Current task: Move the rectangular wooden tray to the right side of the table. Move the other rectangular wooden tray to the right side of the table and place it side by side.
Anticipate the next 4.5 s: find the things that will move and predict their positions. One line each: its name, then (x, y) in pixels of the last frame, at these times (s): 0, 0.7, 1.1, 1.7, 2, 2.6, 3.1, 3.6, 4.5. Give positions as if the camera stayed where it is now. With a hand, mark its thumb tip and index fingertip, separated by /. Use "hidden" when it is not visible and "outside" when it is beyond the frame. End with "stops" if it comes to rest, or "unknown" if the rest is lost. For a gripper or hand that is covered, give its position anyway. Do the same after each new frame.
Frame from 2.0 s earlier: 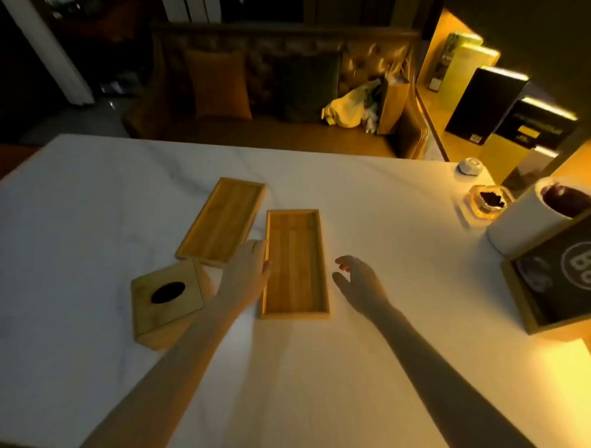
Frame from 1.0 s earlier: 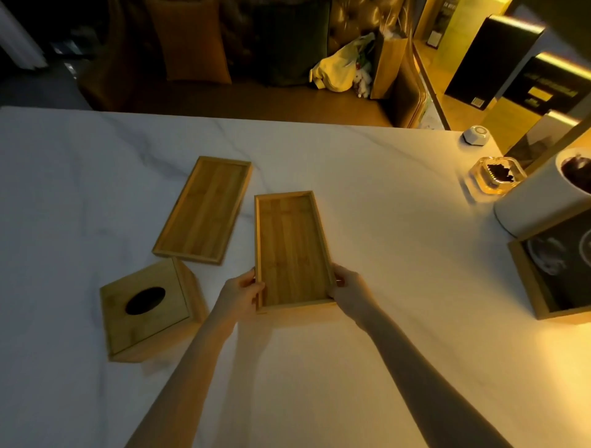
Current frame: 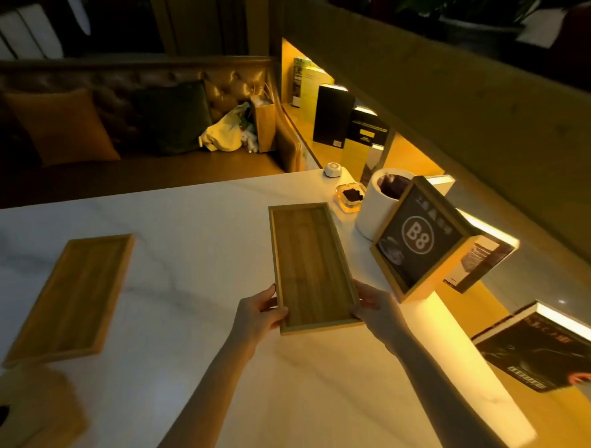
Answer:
rectangular wooden tray: (311, 266) (345, 262) (343, 262) (341, 263) (342, 261) (344, 262) (346, 263) (345, 263) (352, 261)
left hand: (286, 306)/(282, 284) (327, 291)/(323, 274) (328, 289)/(320, 273) (330, 290)/(321, 274) (336, 309)/(325, 285) (347, 307)/(330, 290) (348, 313)/(336, 290) (350, 312)/(335, 287) (142, 287)/(142, 292)
right hand: (350, 303)/(340, 280) (380, 290)/(374, 274) (381, 288)/(376, 274) (380, 292)/(376, 281) (366, 317)/(371, 295) (379, 311)/(380, 304) (383, 311)/(384, 301) (379, 317)/(383, 304) (206, 272)/(212, 279)

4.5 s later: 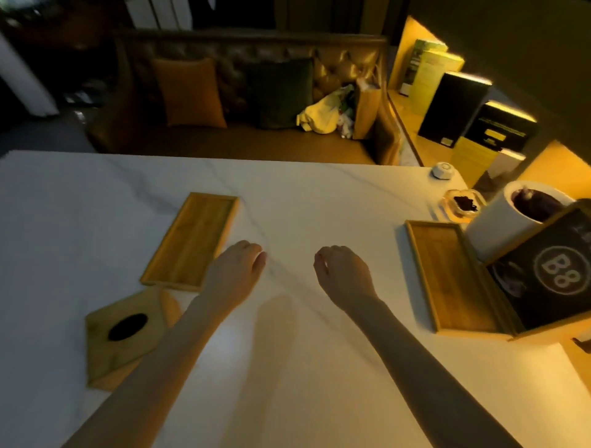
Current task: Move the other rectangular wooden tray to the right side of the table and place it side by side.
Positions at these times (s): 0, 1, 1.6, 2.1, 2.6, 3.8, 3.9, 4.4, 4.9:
rectangular wooden tray: (193, 240) (211, 250) (218, 234) (290, 208) (362, 241) (369, 271) (369, 272) (372, 272) (378, 269)
left hand: (263, 249)/(259, 253) (162, 269)/(163, 270) (171, 249)/(173, 240) (258, 244)/(258, 229) (346, 269)/(346, 255) (356, 302)/(345, 283) (357, 302)/(346, 283) (356, 305)/(347, 286) (384, 336)/(354, 306)
right hand: (319, 251)/(320, 258) (194, 273)/(211, 259) (229, 252)/(236, 245) (325, 250)/(325, 234) (411, 293)/(407, 274) (421, 310)/(415, 301) (421, 311)/(415, 302) (419, 319)/(417, 303) (396, 348)/(411, 325)

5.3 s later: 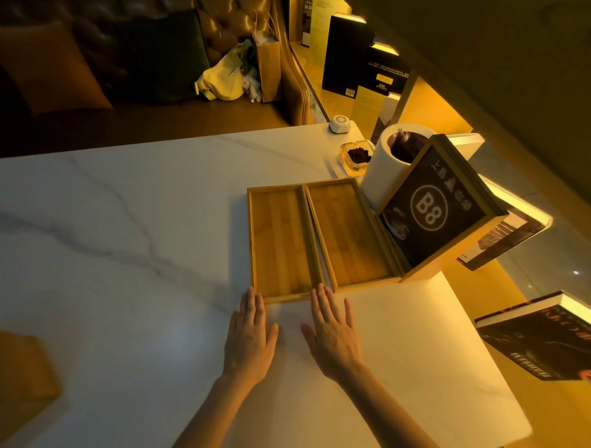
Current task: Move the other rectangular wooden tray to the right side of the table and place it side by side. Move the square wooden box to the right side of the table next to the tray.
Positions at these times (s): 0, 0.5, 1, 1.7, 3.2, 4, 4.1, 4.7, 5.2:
square wooden tissue box: (25, 381) (25, 381) (25, 381) (25, 381) (30, 372) (183, 292) (206, 289) (349, 302) (388, 319)
left hand: (280, 318)/(258, 292) (284, 322)/(265, 291) (287, 323)/(269, 292) (248, 308)/(248, 312) outside (114, 365)/(127, 373) (144, 359)/(159, 357) (334, 341)/(324, 372) (391, 361)/(390, 380)
right hand: (304, 314)/(317, 298) (312, 314)/(324, 299) (315, 314)/(325, 295) (289, 295)/(295, 299) (11, 382)/(29, 389) (193, 325)/(181, 312) (222, 326)/(210, 313) (397, 341)/(382, 336) (445, 349)/(428, 343)

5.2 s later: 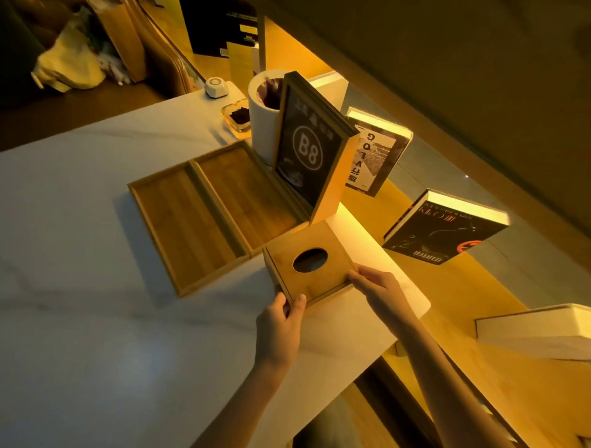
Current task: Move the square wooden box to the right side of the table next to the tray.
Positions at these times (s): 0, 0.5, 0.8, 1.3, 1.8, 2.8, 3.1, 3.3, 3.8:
square wooden tissue box: (309, 263) (311, 266) (311, 269) (310, 270) (311, 270) (331, 240) (341, 230) (345, 227) (346, 227)
left hand: (304, 297)/(305, 313) (307, 299)/(282, 273) (300, 276)/(267, 233) (294, 278)/(269, 236) (297, 282)/(269, 242) (321, 261)/(299, 225) (330, 250)/(310, 215) (335, 247)/(315, 212) (335, 246)/(316, 210)
right hand: (346, 269)/(334, 269) (345, 267)/(338, 256) (345, 280)/(376, 261) (318, 307)/(346, 273) (317, 299)/(346, 269) (325, 271)/(356, 244) (336, 257)/(364, 231) (340, 254)/(367, 228) (337, 251)/(364, 226)

